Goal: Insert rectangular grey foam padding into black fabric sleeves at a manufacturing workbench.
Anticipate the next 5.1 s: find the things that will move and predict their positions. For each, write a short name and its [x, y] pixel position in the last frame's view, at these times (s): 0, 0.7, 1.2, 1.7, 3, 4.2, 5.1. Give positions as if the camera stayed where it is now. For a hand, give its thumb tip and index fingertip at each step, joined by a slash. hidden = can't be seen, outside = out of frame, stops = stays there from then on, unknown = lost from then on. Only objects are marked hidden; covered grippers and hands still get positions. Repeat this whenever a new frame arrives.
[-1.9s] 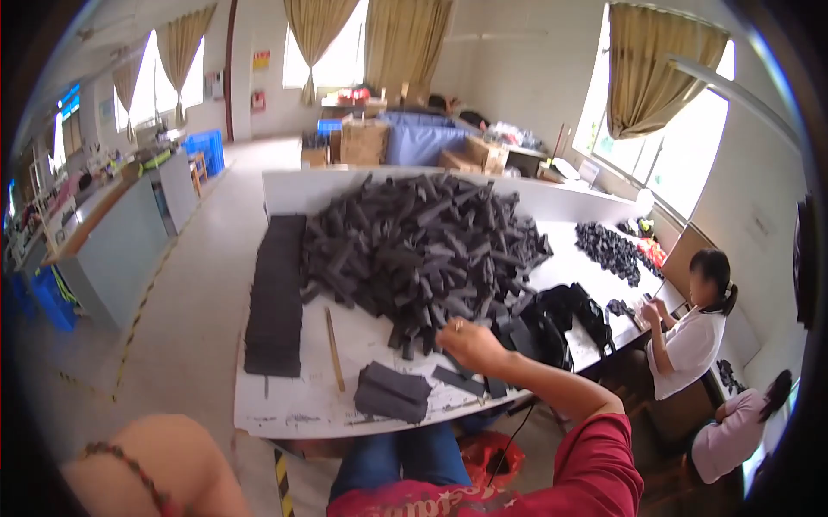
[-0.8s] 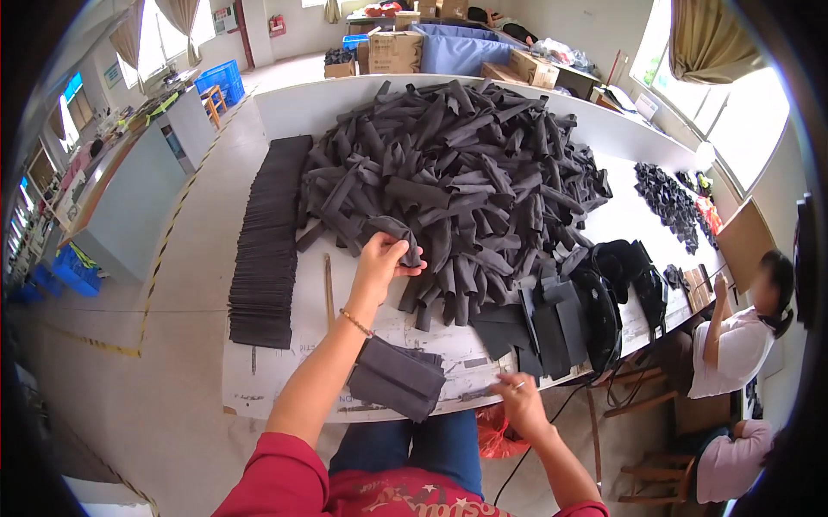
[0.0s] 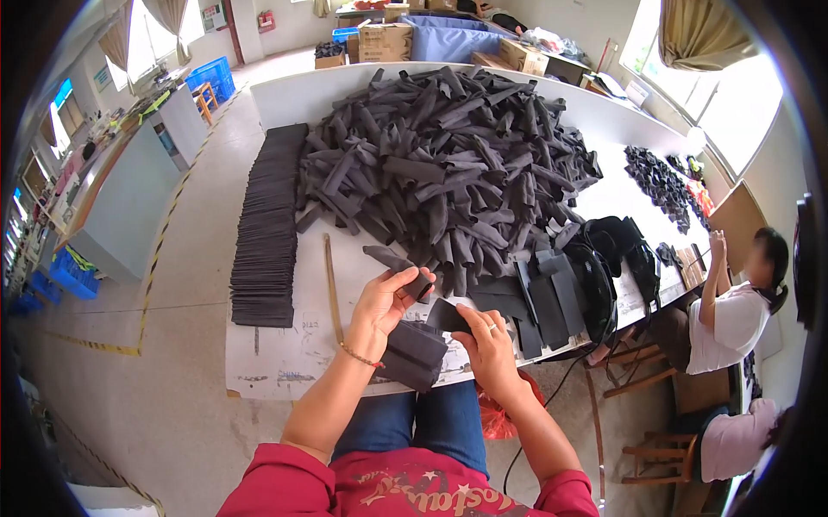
black fabric sleeve: [399, 270] [410, 277] [408, 274] [413, 276] [386, 295] [418, 364] [412, 378]
left hand: [412, 267]/[416, 268] [429, 278]/[430, 276] [435, 283]/[428, 273] [435, 283]/[437, 277] [419, 290]/[436, 281] [438, 373]/[456, 377] [433, 385]/[450, 391]
right hand: [456, 336]/[462, 307] [468, 320]/[465, 303] [471, 317]/[467, 298] [477, 322]/[468, 300] [448, 342]/[455, 328] [466, 335]/[467, 330] [454, 358]/[455, 348]

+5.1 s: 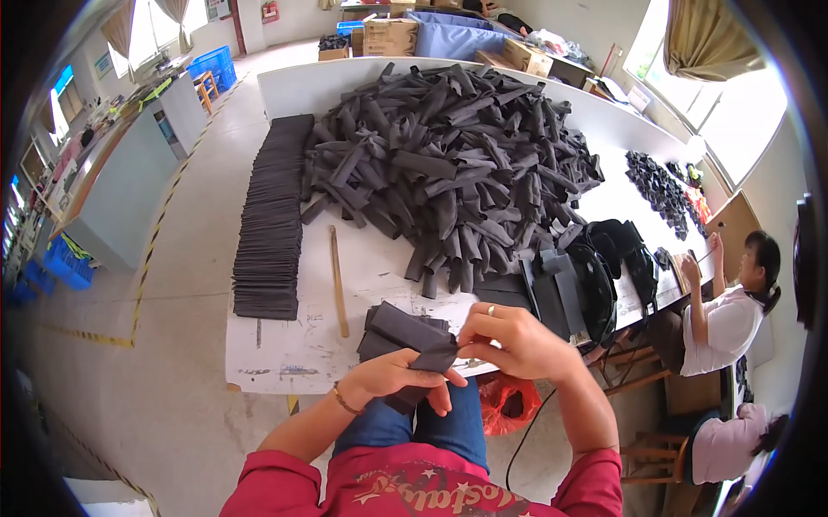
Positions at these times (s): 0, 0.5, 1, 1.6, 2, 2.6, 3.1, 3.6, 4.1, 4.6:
black fabric sleeve: [424, 372] [423, 369] [384, 306] [390, 308] [390, 311] [389, 310] [376, 304] [387, 326] [402, 303] [431, 296]
left hand: [444, 379]/[460, 385] [441, 376]/[458, 381] [382, 283]/[401, 275] [393, 294]/[412, 289] [397, 300]/[418, 294] [399, 300]/[419, 292] [371, 289]/[393, 275] [353, 297]/[363, 286] [398, 318]/[402, 320] [432, 339]/[433, 343]
right hand: [468, 352]/[469, 342] [475, 336]/[479, 324] [426, 371]/[440, 349] [434, 357]/[438, 349] [437, 350]/[440, 345] [437, 344]/[440, 339] [424, 328]/[432, 328] [431, 340]/[439, 334] [424, 350]/[422, 344] [456, 327]/[448, 324]

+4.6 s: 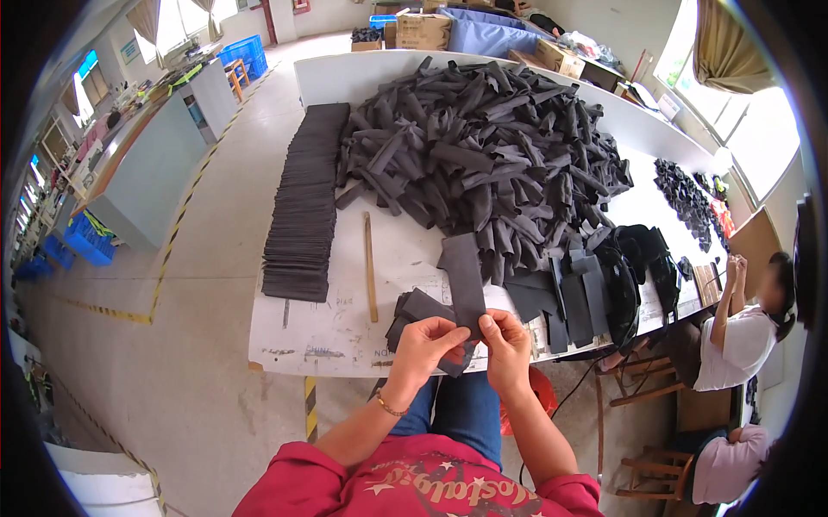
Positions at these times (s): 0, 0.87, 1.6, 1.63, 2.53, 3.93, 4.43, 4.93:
black fabric sleeve: [464, 286] [461, 302] [446, 300] [448, 300] [458, 332] stops
left hand: [462, 328]/[463, 333] [451, 311]/[453, 318] [424, 288]/[427, 286] [421, 282]/[422, 280] [426, 283]/[422, 280] [426, 268]/[439, 284] [430, 274]/[443, 281] [435, 277]/[449, 276]
right hand: [486, 318]/[479, 314] [475, 331]/[471, 327] [475, 327]/[471, 325] [478, 325]/[474, 323] [496, 274]/[508, 266] [519, 287]/[524, 275] [517, 288]/[518, 282] [520, 300]/[518, 289]

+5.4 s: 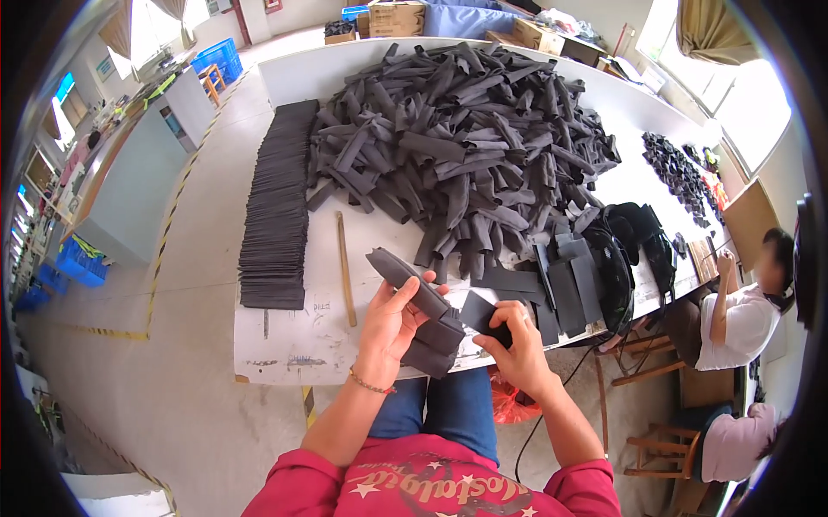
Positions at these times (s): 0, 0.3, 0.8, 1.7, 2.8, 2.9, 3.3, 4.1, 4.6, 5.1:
black fabric sleeve: [409, 284] [407, 285] [412, 289] [389, 294] [393, 301] [394, 300] [391, 299] [384, 300] [384, 297] [376, 295]
rectangular grey foam pad: [486, 318] [471, 327] [470, 315] [456, 325] hidden hidden hidden hidden hidden hidden
left hand: [412, 278]/[419, 273] [411, 276]/[415, 274] [431, 290]/[425, 277] [417, 287]/[435, 280] [387, 283]/[409, 271] [390, 284]/[412, 273] [391, 286]/[414, 276] [391, 286]/[411, 276] [385, 284]/[407, 273] [366, 279]/[391, 263]
right hand: [479, 339]/[497, 317] [473, 342]/[478, 321] [467, 329]/[472, 307] [453, 343]/[466, 330] [447, 339]/[455, 333] stops

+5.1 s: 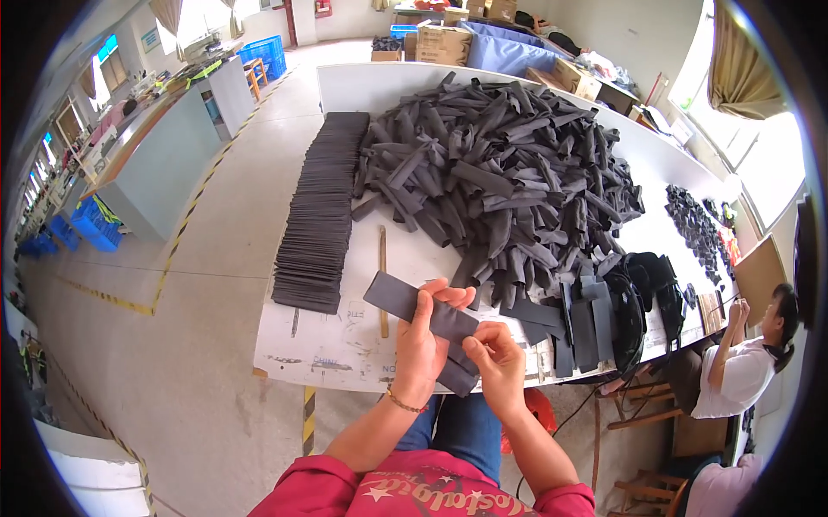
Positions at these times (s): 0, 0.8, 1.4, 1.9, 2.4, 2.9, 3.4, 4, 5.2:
black fabric sleeve: [422, 309] [444, 318] [452, 339] [458, 344] stops
black fabric sleeve: hidden hidden hidden hidden hidden [464, 275] [479, 282] [447, 269] [454, 294]
rectangular grey foam pad: [532, 313] [532, 313] [532, 313] [530, 310] [530, 311] [540, 316] [535, 327] [521, 347] [525, 333]
left hand: [418, 291]/[441, 280] [413, 306]/[416, 307] [417, 330]/[404, 320] [440, 257]/[439, 254] [484, 216]/[475, 223] [476, 259]/[472, 260] [469, 282]/[473, 281] [463, 287]/[464, 281] [474, 303]/[475, 284]
right hand: [470, 337]/[470, 340] [471, 360]/[474, 346] [485, 354]/[489, 349] [527, 324]/[532, 309] [527, 331]/[529, 321] [539, 329]/[541, 315] [516, 343]/[533, 340] [507, 362]/[517, 334] [520, 342]/[518, 325]

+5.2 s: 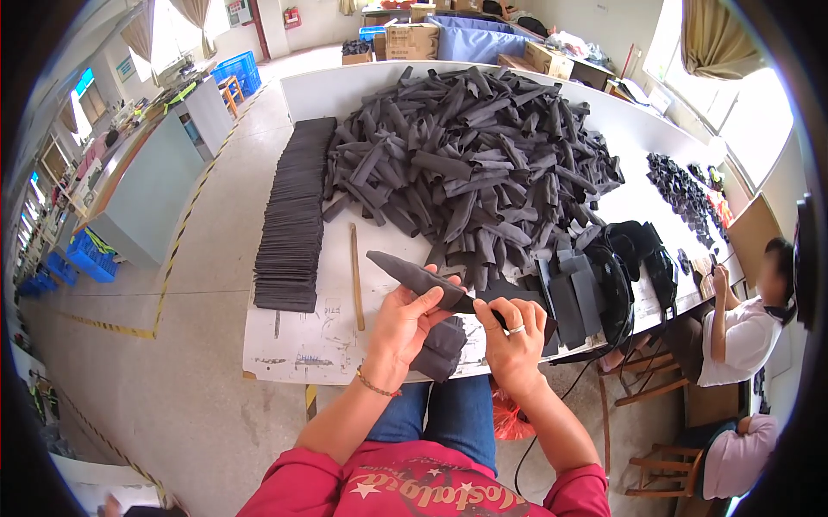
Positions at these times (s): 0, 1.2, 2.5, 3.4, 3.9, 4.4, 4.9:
black fabric sleeve: [417, 279] [398, 297] [391, 296] [394, 300] [387, 297] [391, 306] [411, 291]
rectangular grey foam pad: [481, 309] [464, 328] [450, 325] hidden hidden hidden hidden
left hand: [436, 287]/[438, 268] [437, 294]/[452, 286] [384, 272]/[400, 258] [412, 291]/[430, 276] [393, 283]/[415, 266] [370, 284]/[383, 269] [350, 286]/[361, 282]
right hand: [488, 322]/[481, 303] [444, 332]/[452, 313] [459, 341]/[461, 330] [445, 332]/[446, 325] [431, 322]/[442, 317] [440, 315]/[448, 310] [452, 323]/[455, 320]

